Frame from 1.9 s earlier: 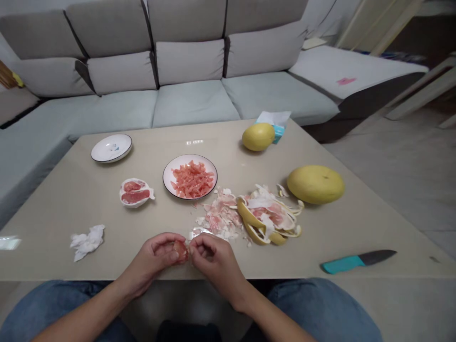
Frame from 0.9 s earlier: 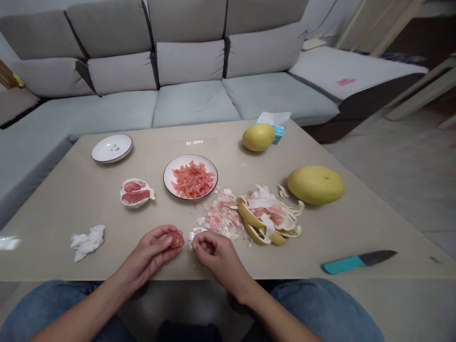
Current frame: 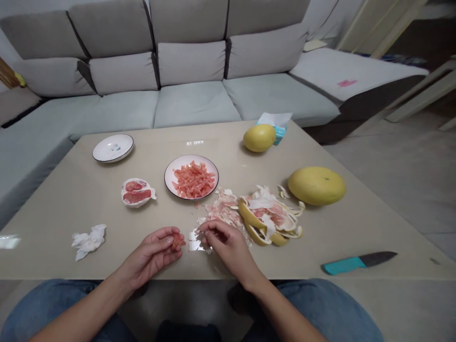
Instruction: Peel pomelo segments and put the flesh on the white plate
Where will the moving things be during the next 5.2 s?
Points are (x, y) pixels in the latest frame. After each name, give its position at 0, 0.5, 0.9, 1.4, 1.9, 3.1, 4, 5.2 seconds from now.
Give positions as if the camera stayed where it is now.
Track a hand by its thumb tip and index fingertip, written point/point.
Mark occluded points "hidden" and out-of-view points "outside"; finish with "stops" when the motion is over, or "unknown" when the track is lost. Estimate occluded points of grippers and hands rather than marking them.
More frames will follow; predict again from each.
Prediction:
small pink pomelo segment: (177, 241) (177, 242) (178, 244) (181, 247) (177, 246) (180, 252) (164, 250) (171, 239)
left hand: (175, 240)/(178, 231) (176, 242)/(176, 233) (177, 244)/(177, 236) (181, 249)/(180, 242) (179, 247)/(177, 241) (177, 253)/(185, 252) (177, 247)/(178, 253) (164, 224)/(176, 229)
right hand: (206, 230)/(201, 232) (210, 225)/(210, 228) (203, 233)/(202, 229) (185, 251)/(184, 246) (189, 251)/(188, 249) (189, 250)/(185, 252) (192, 242)/(193, 234) (199, 202)/(192, 195)

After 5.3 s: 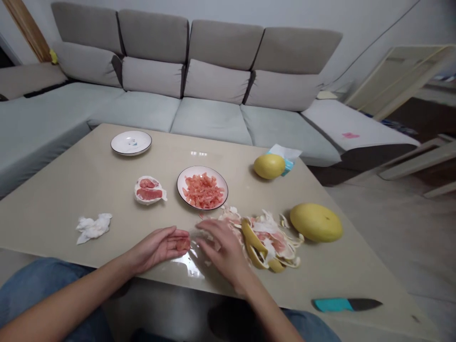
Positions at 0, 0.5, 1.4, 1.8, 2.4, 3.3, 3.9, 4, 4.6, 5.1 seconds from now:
small pink pomelo segment: (183, 244) (193, 248) (192, 251) (194, 253) (194, 248) (192, 256) stops
left hand: (178, 227)/(189, 234) (189, 244)/(195, 238) (194, 253)/(191, 250) (192, 255)/(191, 255) (192, 252)/(189, 246) (194, 261)/(191, 255) (194, 265)/(191, 259) (195, 265)/(191, 259) (195, 260)/(192, 255) (195, 259)/(191, 256)
right hand: (202, 236)/(198, 224) (199, 251)/(193, 245) (193, 257)/(193, 254) (198, 257)/(194, 259) (196, 252)/(192, 250) (191, 262)/(190, 258) (192, 265)/(192, 266) (194, 263)/(194, 267) (198, 257)/(193, 260) (197, 252)/(194, 252)

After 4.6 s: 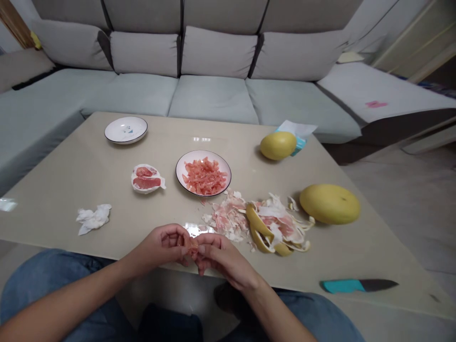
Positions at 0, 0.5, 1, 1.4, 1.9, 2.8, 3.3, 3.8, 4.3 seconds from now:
small pink pomelo segment: (193, 249) (192, 246) (192, 245) (193, 245) (191, 245) (187, 246) (170, 236) (171, 239) (168, 233)
left hand: (193, 250)/(190, 245) (193, 249)/(190, 245) (192, 245)/(188, 236) (192, 247)/(188, 240) (191, 245)/(189, 243) (187, 247)/(186, 251) (185, 241)/(183, 246) (187, 244)/(188, 246) (181, 238)/(182, 242)
right hand: (196, 247)/(192, 249) (195, 242)/(192, 241) (195, 238)/(193, 236) (197, 235)/(194, 235) (193, 238)/(192, 236) (188, 244)/(190, 243) (191, 243)/(190, 241) (189, 244)/(188, 241) (193, 242)/(191, 244)

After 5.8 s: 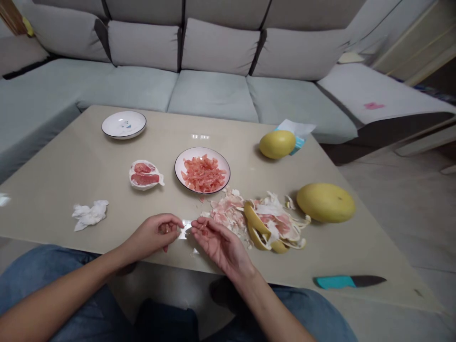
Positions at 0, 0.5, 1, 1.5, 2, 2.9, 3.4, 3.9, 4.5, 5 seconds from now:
small pink pomelo segment: (167, 228) (175, 222) (173, 221) (183, 236) (185, 236) (184, 236) (185, 238) (186, 238) (180, 237) hidden
left hand: (183, 232)/(184, 232) (181, 222)/(184, 220) (176, 221)/(179, 214) (185, 238)/(190, 225) (186, 236)/(188, 226) (186, 237)/(186, 233) (186, 238)/(187, 235) (182, 236)/(184, 236) (189, 239)/(186, 236) (166, 211)/(168, 202)
right hand: (208, 222)/(200, 220) (234, 172)/(221, 177) (213, 193)/(208, 190) (190, 241)/(182, 228) (191, 240)/(184, 232) (191, 243)/(188, 236) (191, 244)/(187, 236) (195, 241)/(189, 237) (187, 231)/(180, 240) (242, 158)/(226, 162)

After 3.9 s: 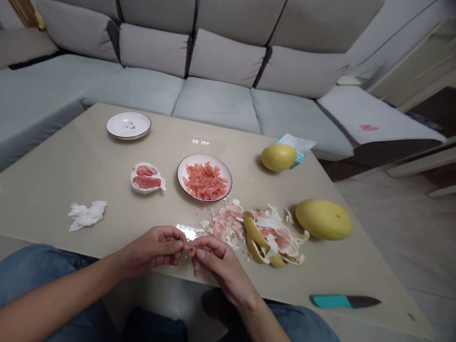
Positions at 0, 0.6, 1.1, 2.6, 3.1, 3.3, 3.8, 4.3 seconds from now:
left hand: (184, 245)/(185, 245) (189, 248)/(186, 244) (168, 218)/(169, 208) (185, 248)/(186, 245) (187, 252)/(186, 244) (186, 252)/(185, 247) (185, 255)/(184, 252) (185, 248)/(184, 246)
right hand: (197, 251)/(191, 247) (188, 240)/(180, 248) (247, 170)/(230, 172) (187, 250)/(185, 249) (185, 252)/(185, 246) (186, 252)/(185, 245) (184, 256)/(185, 252) (193, 249)/(192, 248)

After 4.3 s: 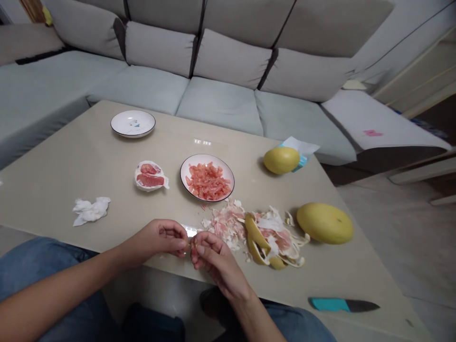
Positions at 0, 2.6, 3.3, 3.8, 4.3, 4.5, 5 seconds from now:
peeled pomelo chunk with red flesh and white pith: (150, 176) hidden (183, 237) (179, 236) stops
right hand: (196, 247)/(195, 246) (192, 242)/(184, 239) (183, 234)/(186, 220) (185, 233)/(182, 221) (176, 241)/(185, 216) (177, 241)/(183, 216) (179, 238)/(182, 215)

